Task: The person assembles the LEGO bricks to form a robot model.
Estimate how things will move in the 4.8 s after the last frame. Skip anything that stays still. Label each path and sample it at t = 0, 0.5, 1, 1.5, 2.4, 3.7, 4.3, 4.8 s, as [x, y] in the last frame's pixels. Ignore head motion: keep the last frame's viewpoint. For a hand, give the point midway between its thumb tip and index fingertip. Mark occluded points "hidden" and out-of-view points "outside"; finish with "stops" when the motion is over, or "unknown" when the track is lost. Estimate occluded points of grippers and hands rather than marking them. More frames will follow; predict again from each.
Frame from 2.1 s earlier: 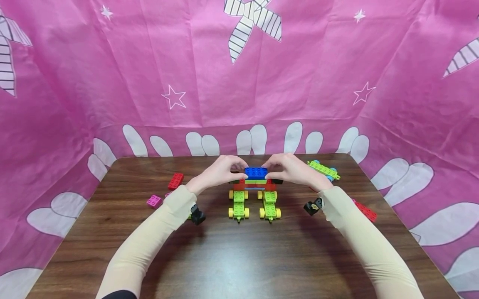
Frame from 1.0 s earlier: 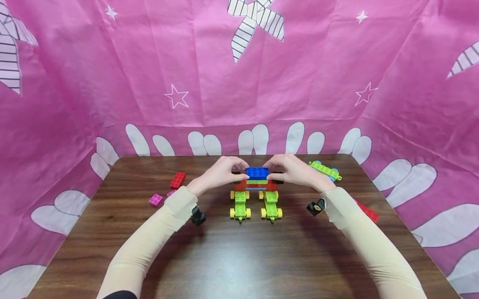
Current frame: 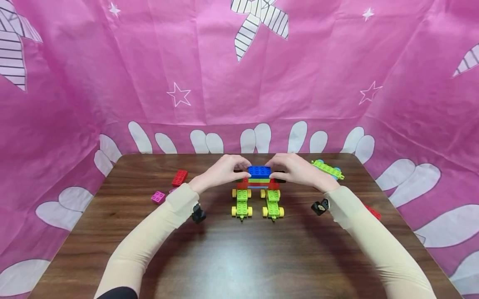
blue 2x4 brick: hidden [340, 206] [340, 206] [343, 210] [337, 210] [324, 208] [322, 192] [312, 174]
right hand: [272, 174] [288, 171] [322, 182] [337, 203] [338, 208] [331, 210] [328, 194] [321, 176]

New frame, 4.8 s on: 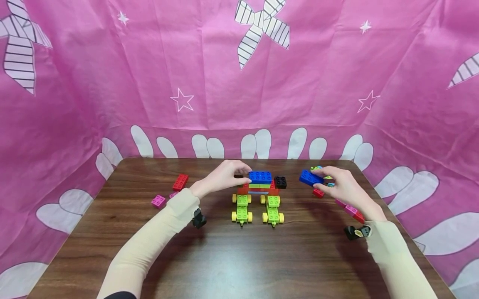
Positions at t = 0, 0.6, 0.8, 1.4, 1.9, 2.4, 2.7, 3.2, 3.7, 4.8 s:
blue 2x4 brick: [312, 179] [296, 173] [292, 172] [277, 169] [270, 171] [266, 172] [263, 172] stops
right hand: [320, 182] [303, 174] [298, 173] [284, 171] [276, 173] [272, 173] [269, 174] [268, 173] [271, 173] [273, 173]

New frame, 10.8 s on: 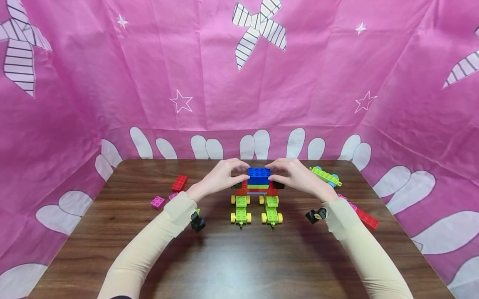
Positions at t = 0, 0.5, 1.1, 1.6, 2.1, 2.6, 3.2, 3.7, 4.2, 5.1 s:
red 2x4 brick: [180, 183] [180, 183] [180, 183] [180, 183] [180, 183] [180, 183] [180, 182] [180, 181] [179, 180] [186, 168]
left hand: [254, 174] [247, 173] [232, 179] [219, 184] [198, 179] [190, 177] [183, 181] [183, 180] [184, 180] [188, 169]

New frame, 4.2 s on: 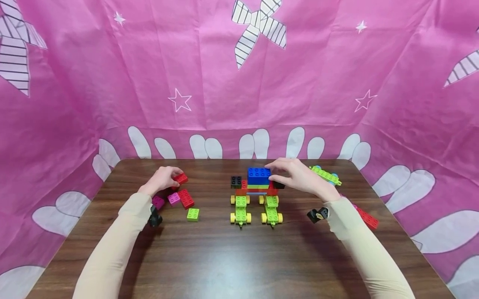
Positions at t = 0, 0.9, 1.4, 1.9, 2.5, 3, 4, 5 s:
red 2x4 brick: [178, 180] [185, 169] [202, 162] [221, 160] [240, 162] [247, 165] [251, 167] [252, 168]
left hand: [183, 180] [187, 168] [205, 162] [223, 161] [241, 162] [249, 165] [254, 168] [255, 170]

